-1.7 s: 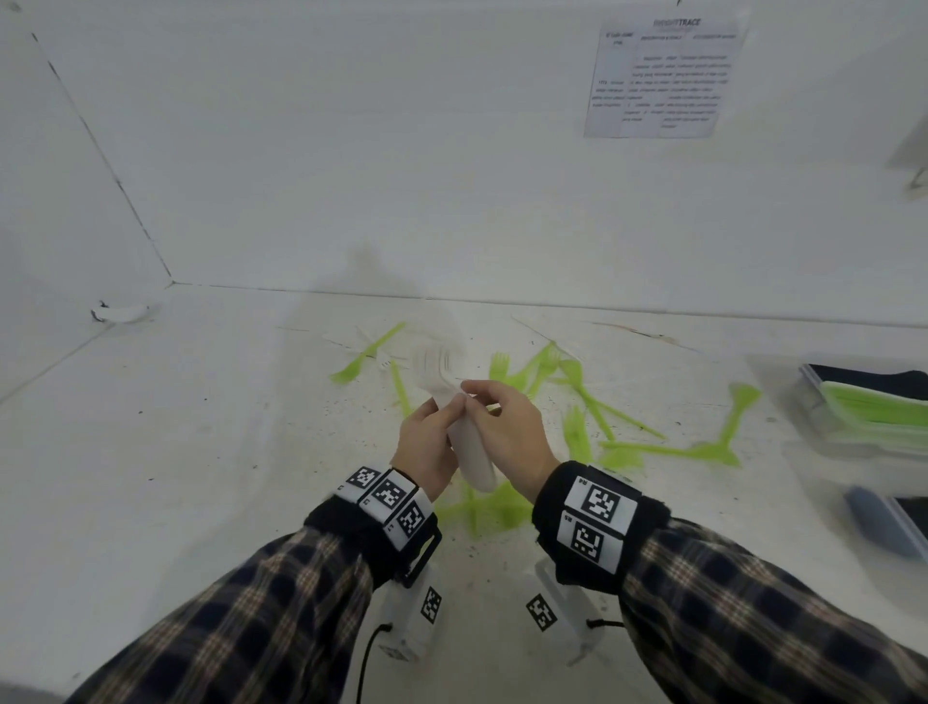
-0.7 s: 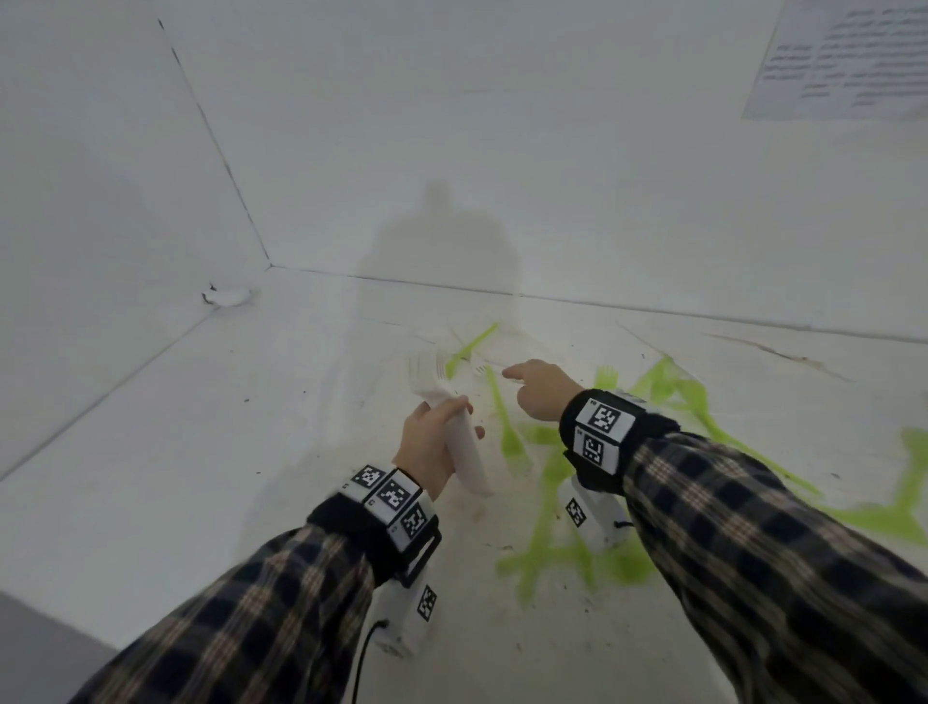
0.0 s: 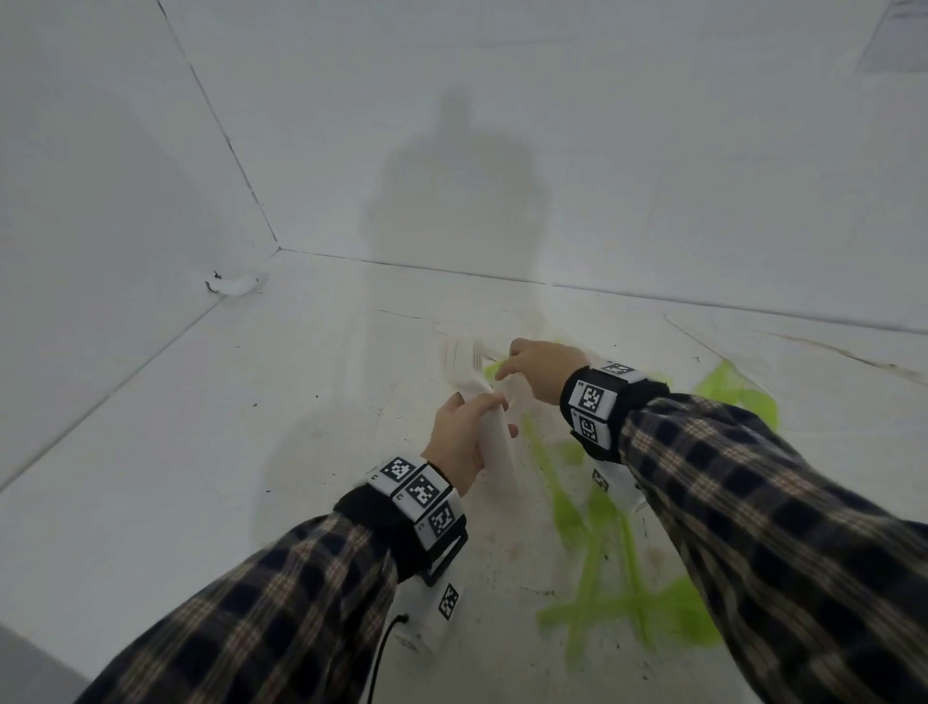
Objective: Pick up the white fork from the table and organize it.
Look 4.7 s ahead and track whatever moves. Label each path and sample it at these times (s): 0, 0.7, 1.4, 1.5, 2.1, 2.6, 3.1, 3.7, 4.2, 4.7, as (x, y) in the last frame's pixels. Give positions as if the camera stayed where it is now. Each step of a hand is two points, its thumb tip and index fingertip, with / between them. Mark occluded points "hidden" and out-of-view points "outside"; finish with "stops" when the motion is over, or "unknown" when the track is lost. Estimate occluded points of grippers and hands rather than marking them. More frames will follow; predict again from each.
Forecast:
stack of white plastic forks: (486, 411) (489, 410) (506, 404) (508, 405) (512, 401) (513, 400) (519, 399) (518, 397) (563, 414) (645, 444)
white plastic fork: hidden hidden hidden hidden (559, 358) (570, 330) (570, 350) (583, 325) (614, 404) (720, 448)
green plastic fork: (496, 369) (514, 362) (533, 358) (536, 358) (552, 355) (513, 372) (479, 387) stops
left hand: (504, 396)/(499, 394) (504, 391)/(499, 390) (520, 385)/(518, 383) (523, 386)/(520, 383) (524, 383)/(523, 384) (526, 383)/(523, 383) (532, 383)/(530, 382) (532, 376)/(527, 376) (573, 395)/(572, 391) (669, 432)/(662, 417)
right hand: (532, 372)/(496, 372) (534, 369)/(539, 365) (520, 403)/(539, 405) (523, 401)/(541, 406) (555, 371)/(555, 360) (580, 340)/(580, 354) (575, 357)/(581, 361) (575, 333)/(577, 336) (590, 410)/(603, 413) (706, 437)/(695, 420)

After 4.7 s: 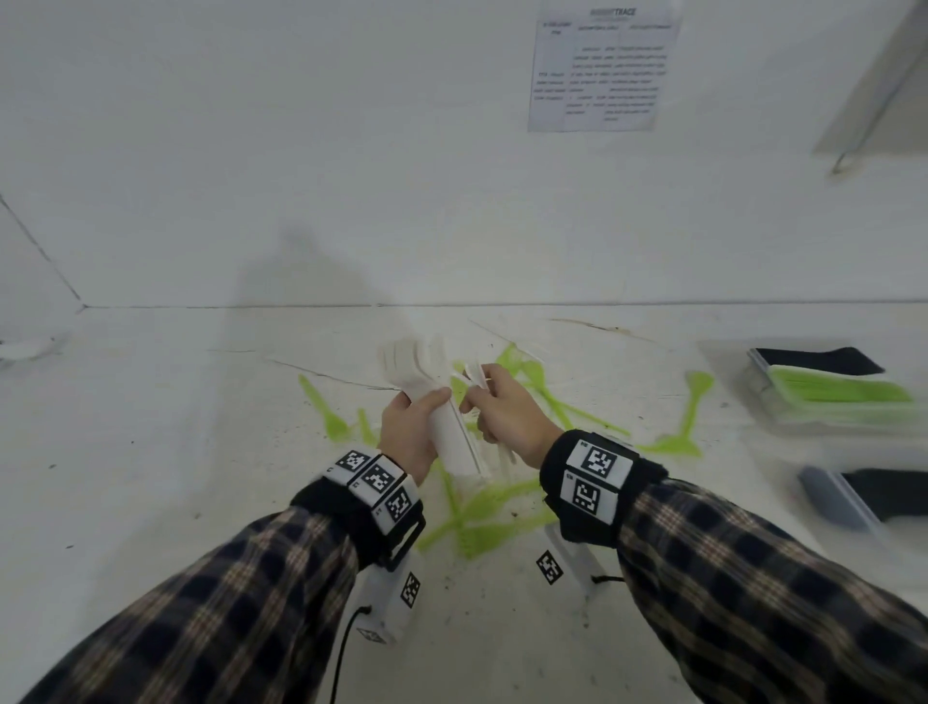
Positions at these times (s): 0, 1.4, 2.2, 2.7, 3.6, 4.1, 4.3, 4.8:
stack of white plastic forks: (435, 408) (487, 407) (466, 399) (458, 404) (406, 418) (409, 428) (433, 430) (474, 434)
white plastic fork: hidden hidden (515, 355) (517, 377) (441, 420) (476, 391) (468, 406) (501, 417)
left hand: (448, 393)/(446, 385) (505, 394)/(497, 389) (482, 385)/(474, 381) (474, 389)/(463, 385) (427, 403)/(417, 400) (429, 411)/(420, 406) (446, 412)/(443, 406) (499, 418)/(484, 409)
right hand: (469, 389)/(461, 378) (517, 383)/(497, 376) (536, 359)/(516, 364) (521, 373)/(511, 370) (431, 423)/(445, 439) (470, 401)/(480, 383) (457, 410)/(465, 397) (494, 420)/(492, 422)

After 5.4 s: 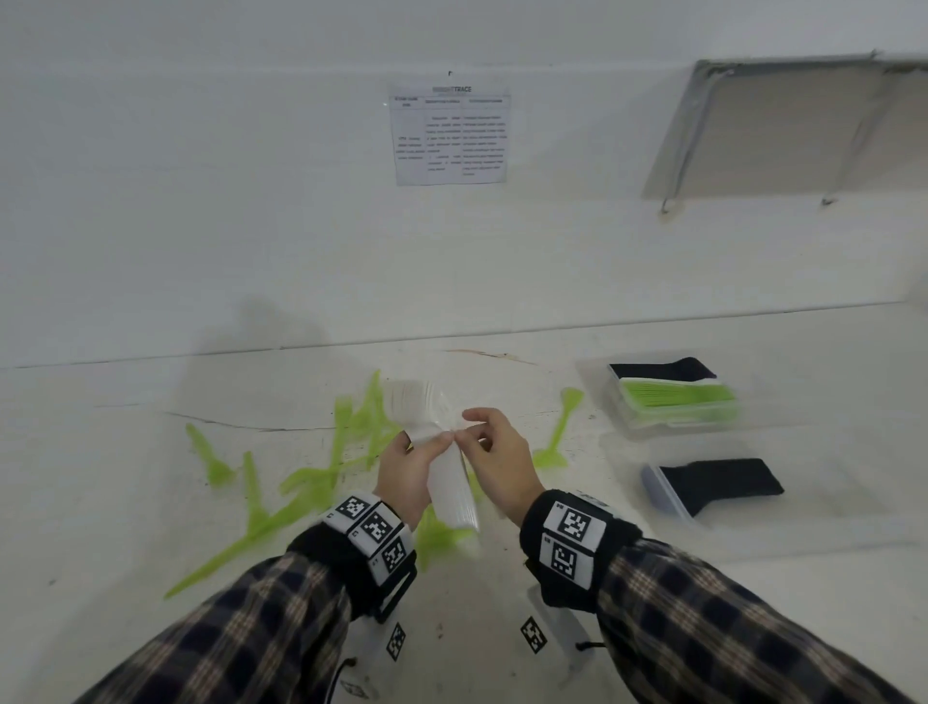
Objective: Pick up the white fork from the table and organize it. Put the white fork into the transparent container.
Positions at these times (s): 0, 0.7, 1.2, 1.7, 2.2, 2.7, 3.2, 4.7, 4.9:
stack of white plastic forks: (441, 453) (520, 458) (547, 467) (636, 425) (743, 470) (733, 499) (728, 504) (735, 500) (737, 505)
left hand: (450, 438)/(449, 431) (530, 439)/(529, 437) (537, 464)/(560, 448) (626, 506)/(600, 446) (789, 569)/(654, 444) (753, 546)/(631, 446) (747, 543)/(642, 451) stops
right hand: (460, 426)/(462, 411) (542, 433)/(526, 422) (532, 476)/(539, 458) (626, 445)/(631, 430) (788, 498)/(750, 465) (783, 508)/(733, 493) (771, 509)/(719, 510) (776, 512)/(718, 492) (778, 515)/(730, 516)

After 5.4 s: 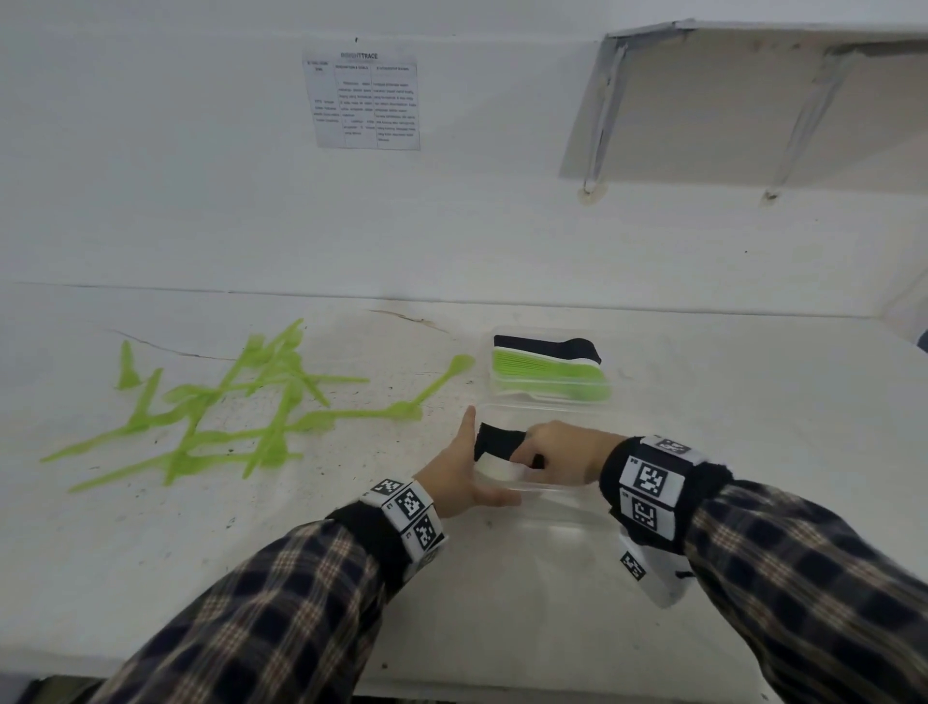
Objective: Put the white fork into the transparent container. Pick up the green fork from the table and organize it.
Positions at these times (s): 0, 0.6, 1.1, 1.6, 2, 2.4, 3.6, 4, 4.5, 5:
bunch of green plastic forks: hidden hidden hidden hidden hidden hidden hidden hidden (324, 379) (301, 403)
left hand: (517, 495)/(467, 405) (515, 493)/(465, 408) (521, 494)/(465, 412) (524, 496)/(465, 415) (525, 498)/(466, 414) (524, 500)/(467, 413) (303, 414)/(300, 407) (287, 433)/(264, 424) (267, 380)/(273, 381) (211, 388)/(248, 367)
right hand: (522, 478)/(510, 476) (542, 500)/(511, 440) (555, 487)/(527, 440) (576, 483)/(553, 442) (567, 473)/(545, 437) (555, 475)/(537, 439) (389, 376)/(390, 381) (346, 393)/(346, 402) (317, 393)/(308, 395) (304, 418)/(307, 419)

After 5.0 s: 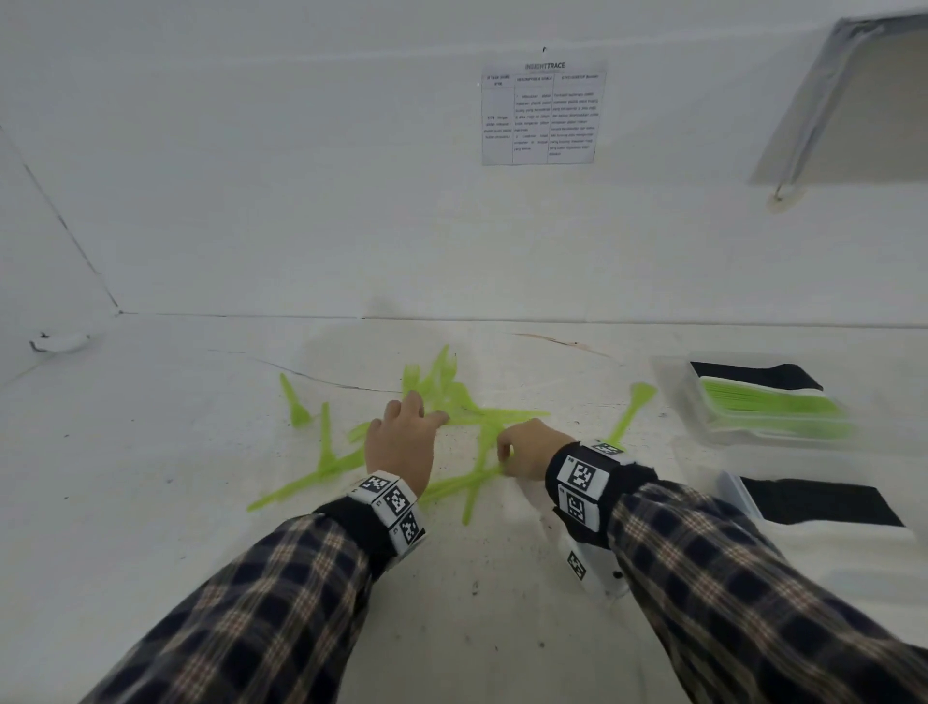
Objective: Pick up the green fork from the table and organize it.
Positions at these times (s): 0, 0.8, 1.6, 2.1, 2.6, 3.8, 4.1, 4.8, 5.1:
bunch of green plastic forks: (497, 443) (504, 407) (497, 429) (547, 374) (535, 436) (573, 393) (581, 384) (476, 395) (464, 396)
small bunch of green plastic forks: hidden (457, 454) (461, 452) (474, 460) (464, 493) (391, 437) (346, 429) (308, 396) (313, 385)
left hand: (413, 430)/(442, 405) (427, 430)/(450, 415) (477, 463)/(455, 470) (471, 460)/(459, 467) (445, 499)/(433, 502) (394, 442)/(378, 449) (357, 444)/(318, 440) (307, 409)/(296, 407) (300, 394)/(302, 383)
right hand: (506, 460)/(501, 460) (503, 389)/(506, 402) (486, 452)/(507, 449) (550, 392)/(550, 392) (542, 448)/(548, 443) unknown

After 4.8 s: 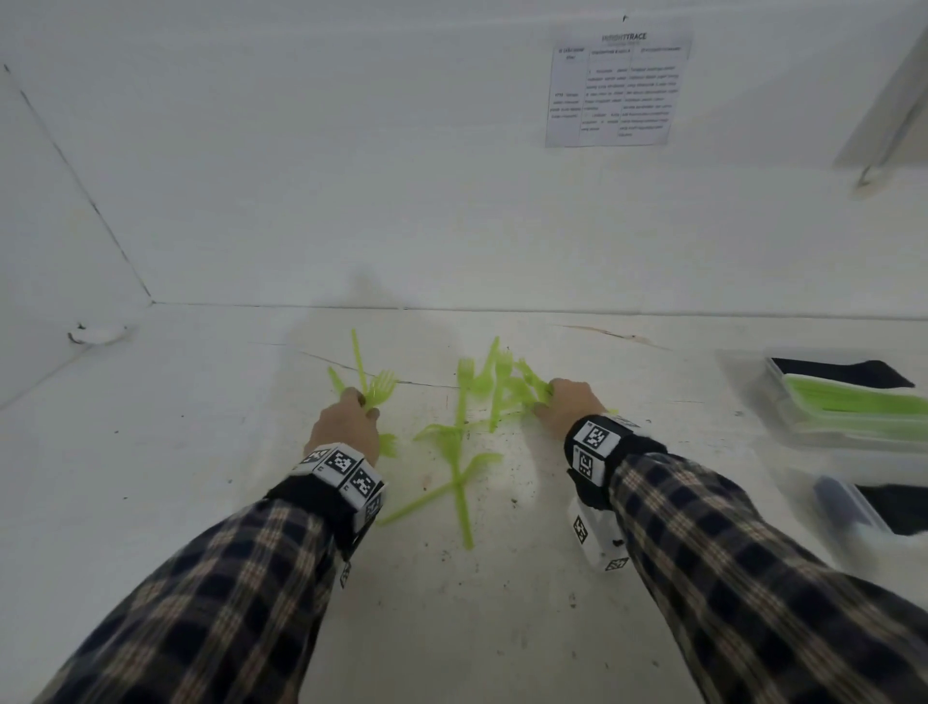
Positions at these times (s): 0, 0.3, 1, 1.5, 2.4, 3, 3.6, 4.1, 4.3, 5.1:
bunch of green plastic forks: (541, 392) (529, 393) (455, 384) (470, 378) (467, 377) (452, 388) (460, 392) (458, 386) stops
small bunch of green plastic forks: (370, 393) (378, 382) (424, 428) (390, 407) (427, 391) (424, 388) (425, 394) (426, 387) (405, 389) (417, 394)
left hand: (371, 406)/(357, 404) (366, 392)/(365, 380) (436, 436)/(420, 429) (400, 409)/(394, 432) (407, 392)/(433, 405) (425, 371)/(447, 400) (424, 408)/(447, 408) (427, 402)/(449, 406) (409, 389)/(434, 386) (425, 395)/(434, 397)
right hand: (539, 403)/(551, 405) (535, 409)/(546, 408) (436, 408)/(448, 403) (448, 401)/(470, 397) (444, 376)/(458, 384) (425, 396)/(432, 400) (427, 410)/(433, 408) (426, 398)/(435, 398) (442, 395)/(447, 394) (435, 396)/(447, 408)

